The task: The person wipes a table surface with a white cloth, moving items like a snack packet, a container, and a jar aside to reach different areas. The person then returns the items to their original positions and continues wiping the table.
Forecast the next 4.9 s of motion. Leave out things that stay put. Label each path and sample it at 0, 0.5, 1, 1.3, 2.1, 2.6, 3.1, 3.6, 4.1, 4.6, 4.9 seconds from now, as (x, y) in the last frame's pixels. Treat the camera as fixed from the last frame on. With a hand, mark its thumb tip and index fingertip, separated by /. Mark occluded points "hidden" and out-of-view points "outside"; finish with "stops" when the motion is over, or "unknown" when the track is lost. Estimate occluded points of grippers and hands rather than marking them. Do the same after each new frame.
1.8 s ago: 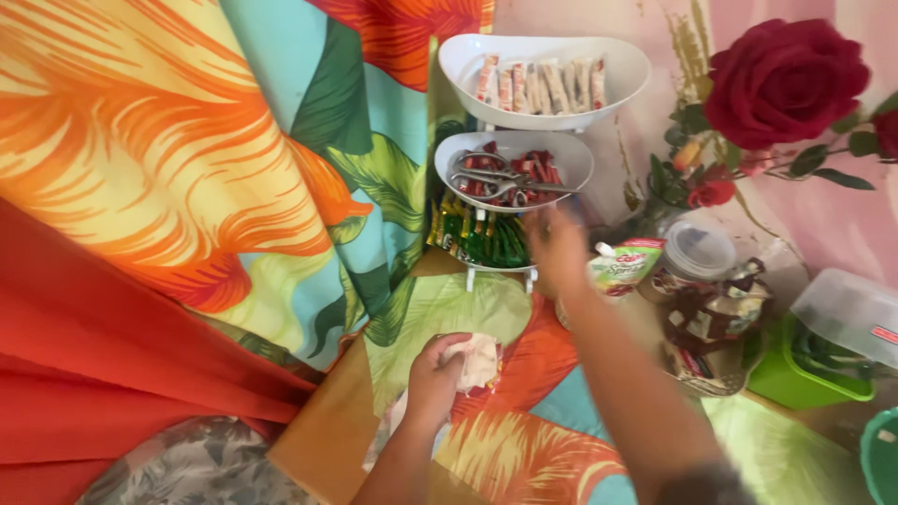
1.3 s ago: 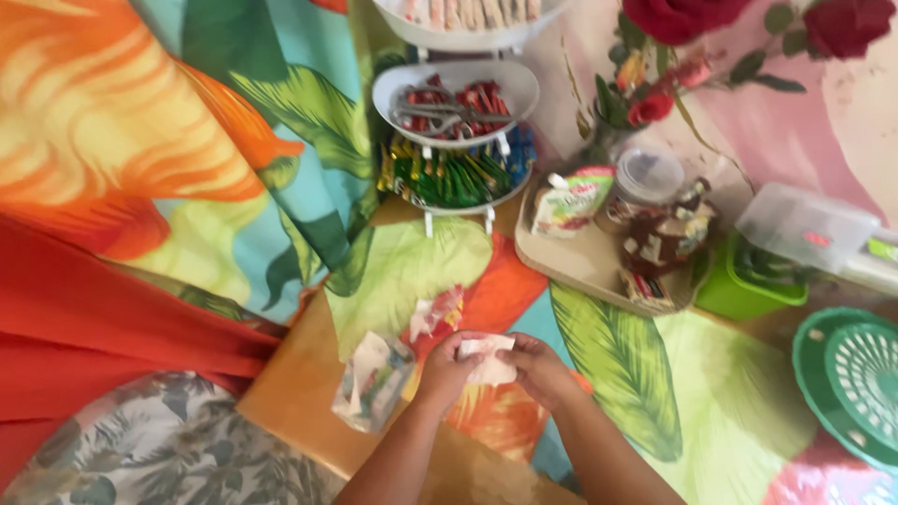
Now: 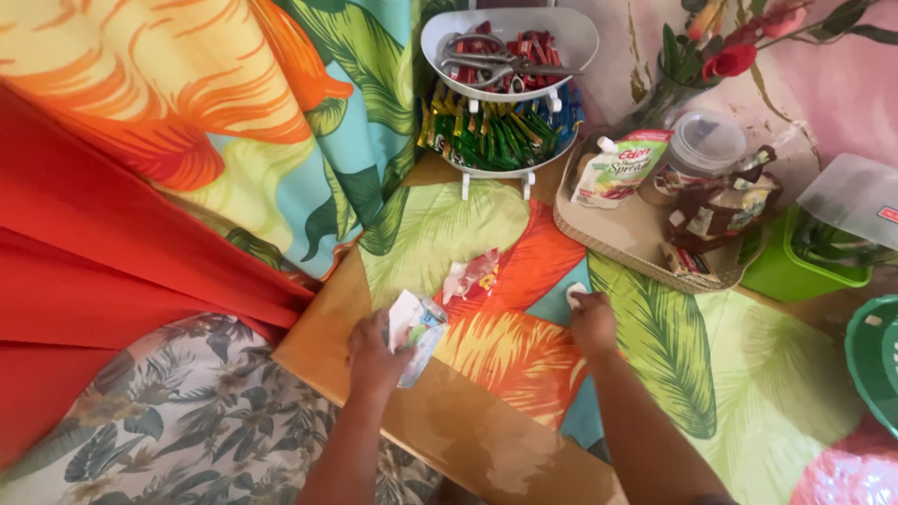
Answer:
white tissue: (577, 295) (480, 345) (622, 366) (583, 372) (468, 329) (458, 370) (469, 368) (517, 411) (543, 368) (545, 376) (558, 376)
plastic tissue pack: (417, 334) (395, 306) (537, 272) (559, 287) stops
left hand: (408, 349)/(384, 313) (391, 318)/(373, 300) (532, 285)/(516, 265) (520, 304)/(510, 292) (403, 334)/(405, 333) (426, 367)/(427, 359) (450, 376)/(448, 367) (456, 377)/(454, 367) (513, 376)/(512, 366) (534, 375)/(531, 371) (543, 382)/(544, 367)
right hand: (574, 305)/(570, 295) (496, 358)/(483, 347) (626, 384)/(617, 364) (581, 385)/(575, 368) (477, 352)/(461, 335) (475, 396)/(462, 385) (492, 397)/(465, 378) (527, 434)/(515, 420) (555, 369)/(546, 358) (564, 368)/(552, 372) (567, 371)/(559, 367)

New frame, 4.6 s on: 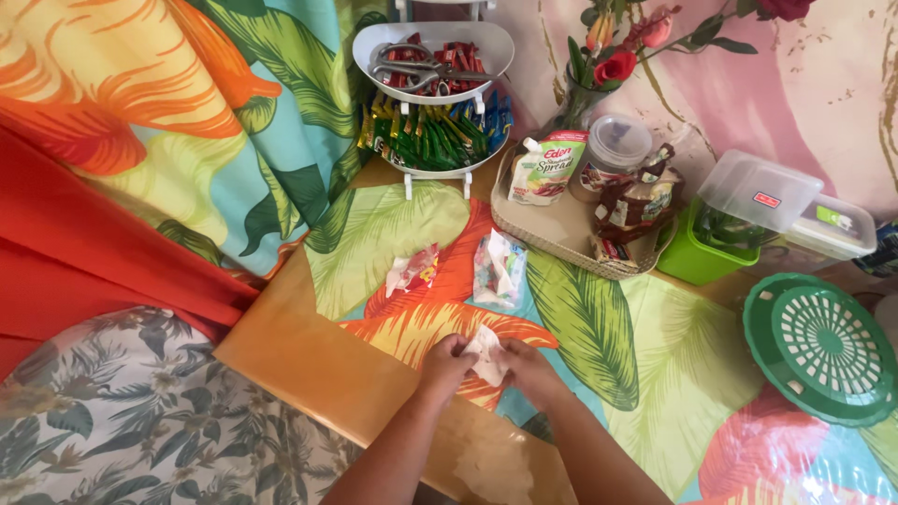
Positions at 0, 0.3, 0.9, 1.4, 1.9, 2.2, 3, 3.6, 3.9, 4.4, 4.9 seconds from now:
white tissue: (485, 353) (497, 352) (547, 345) (498, 379) (508, 374) (501, 374) (489, 408) outside (459, 404) (457, 334) (423, 274)
left hand: (477, 355)/(473, 351) (482, 358)/(482, 343) (484, 368)/(487, 356) (464, 380)/(464, 369) (465, 392)/(464, 380) (495, 378)/(489, 374) (446, 391)/(445, 383) (423, 406)/(431, 404) (413, 397)/(421, 396) (406, 355)/(411, 352) (408, 276)/(409, 266)
right hand: (502, 344)/(492, 349) (505, 347)/(498, 345) (552, 350)/(551, 343) (508, 386)/(494, 376) (517, 372)/(512, 363) (511, 372)/(503, 360) (497, 414)/(482, 402) (443, 492)/(434, 491) (461, 403)/(458, 396) (459, 326)/(456, 318) (428, 266)/(426, 267)

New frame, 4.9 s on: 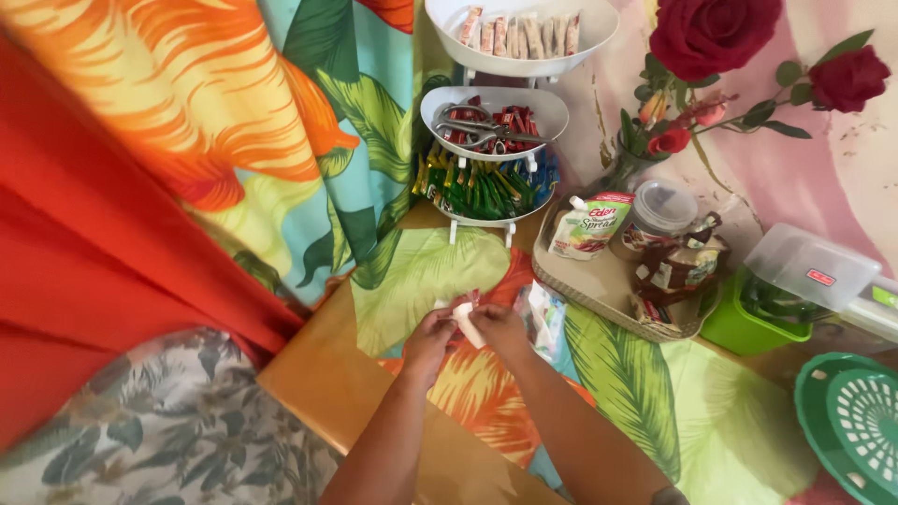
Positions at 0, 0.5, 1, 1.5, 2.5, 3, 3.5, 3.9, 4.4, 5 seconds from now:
white tissue: (469, 324) (454, 304) (440, 323) (451, 333) (437, 343) stops
red snack wrapper: (462, 302) (459, 307) (457, 312) (459, 324) stops
plastic tissue pack: (543, 321) (543, 321) (543, 321) (541, 329) (557, 380) (565, 383) (565, 393) (553, 390) (550, 394) (526, 359)
white tissue: hidden hidden hidden hidden (584, 380) (590, 383) (601, 384) (600, 383) (640, 370) (556, 399)
cracker packet: (652, 311) (652, 311) (652, 311) (652, 311) (652, 311) (652, 311) (652, 311) (652, 311) (652, 311) (663, 327)
left hand: (453, 324)/(454, 314) (445, 322)/(448, 314) (441, 344)/(439, 329) (448, 346)/(441, 332) (538, 390)/(536, 364) (581, 424)/(564, 379) (559, 416)/(557, 375) (541, 409)/(541, 371) (539, 395)/(537, 342) (528, 389)/(526, 374)
right hand: (472, 316)/(470, 317) (465, 301)/(461, 299) (444, 346)/(438, 329) (537, 345)/(550, 332) (584, 382)/(581, 386) (581, 383)/(581, 389) (606, 371)/(604, 375) (620, 370)/(620, 373) (650, 371)/(643, 360) (641, 352)/(651, 325)

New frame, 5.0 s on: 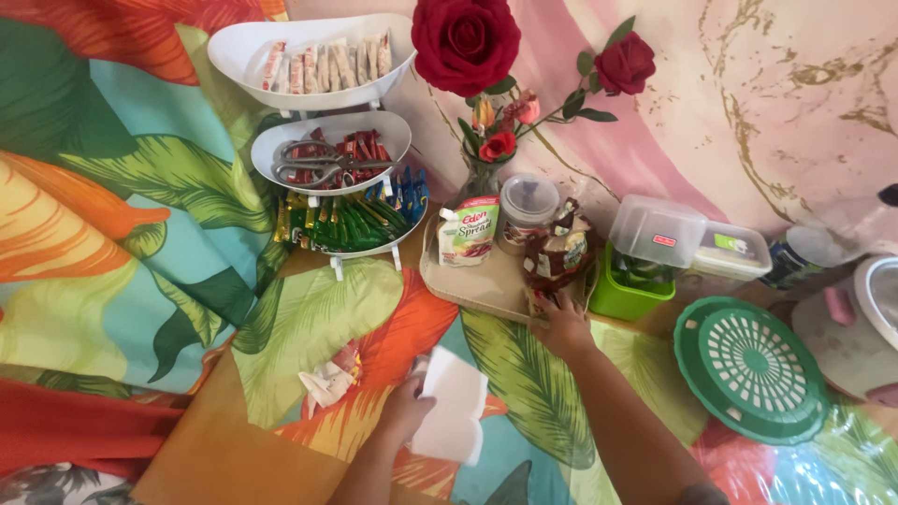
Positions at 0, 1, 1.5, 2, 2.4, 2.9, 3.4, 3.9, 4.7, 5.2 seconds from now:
plastic tissue pack: (420, 373) (424, 393) (426, 403) stops
white tissue: (450, 407) (439, 394) (431, 404) (431, 404) (431, 404) (431, 404) (431, 404) (434, 392) (470, 358) (455, 330)
cracker packet: (549, 299) (533, 302) (440, 354) (402, 356) (349, 207) (308, 78) stops
left hand: (434, 398)/(432, 383) (425, 384)/(422, 364) (429, 350)/(421, 337) (388, 353)/(399, 343) (269, 254)/(284, 237) (240, 206)/(262, 191) (354, 299)/(361, 295) (436, 390)/(426, 386) (450, 358)/(447, 347) (436, 333)/(437, 323)
right hand: (535, 328)/(540, 299) (551, 312)/(545, 307) (451, 376)/(459, 359) (422, 356)/(420, 343) (392, 212)/(387, 191) (354, 67)/(357, 62) (417, 245)/(411, 245) (449, 417)/(449, 385) (514, 325)/(512, 322) (484, 318)/(479, 303)

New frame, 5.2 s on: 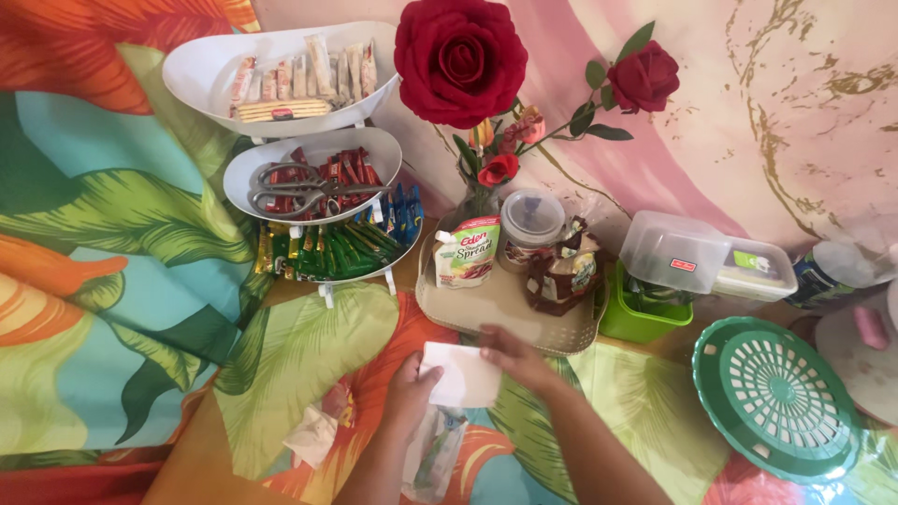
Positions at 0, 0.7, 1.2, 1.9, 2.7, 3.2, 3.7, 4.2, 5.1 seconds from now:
white tissue: (462, 375) (507, 308) (434, 288) (504, 322) (515, 319) (498, 327) (497, 279) (465, 282) (521, 319)
Eden sandwich spread pouch: (466, 254) (466, 254) (466, 254) (466, 254) (472, 254) (455, 258) (401, 303) (402, 301) (464, 263)
left hand: (440, 370)/(441, 357) (441, 334)/(435, 309) (420, 317)/(423, 302) (409, 305)/(416, 294) (445, 267)/(432, 244) (445, 261)/(433, 252) (382, 307)/(371, 307) (384, 300)/(374, 298) (453, 259)/(446, 247)
right hand: (492, 349)/(485, 332) (506, 331)/(504, 323) (434, 317)/(425, 303) (511, 333)/(516, 340) (497, 336)/(498, 330) (510, 332)/(508, 331) (463, 299)/(478, 281) (450, 306)/(450, 284) (515, 344)/(521, 330)

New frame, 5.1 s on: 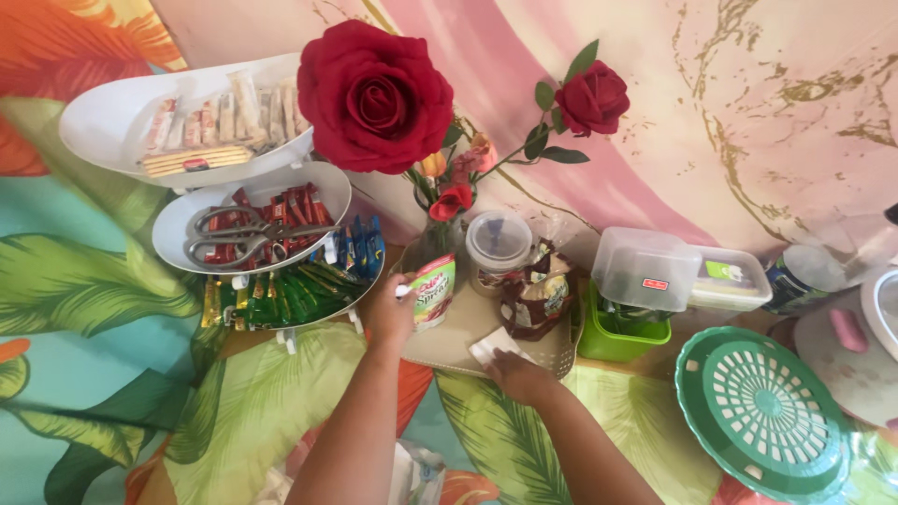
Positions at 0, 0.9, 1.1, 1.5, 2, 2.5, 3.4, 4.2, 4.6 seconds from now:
white tissue: (494, 346) (493, 355) (522, 361) (566, 347) (545, 302) (525, 277) (550, 339) (527, 356) (565, 367)
brown snack bag: (535, 296) (535, 296) (537, 294) (538, 294) (464, 312) (458, 319) (459, 319) (462, 320) (445, 321)
left hand: (418, 290)/(410, 279) (445, 300)/(437, 280) (508, 310)/(500, 288) (520, 302)/(513, 301) (442, 317)/(438, 318) (429, 326)/(425, 328) (442, 336)/(431, 325) (446, 338)/(431, 318) (520, 275)/(515, 276)
right hand: (491, 370)/(498, 354) (484, 366)/(493, 367) (525, 372)/(531, 370) (564, 358)/(566, 355) (544, 320)/(540, 314) (508, 308)/(513, 286) (516, 368)/(522, 366) (538, 354)/(527, 350) (590, 350)/(563, 344)

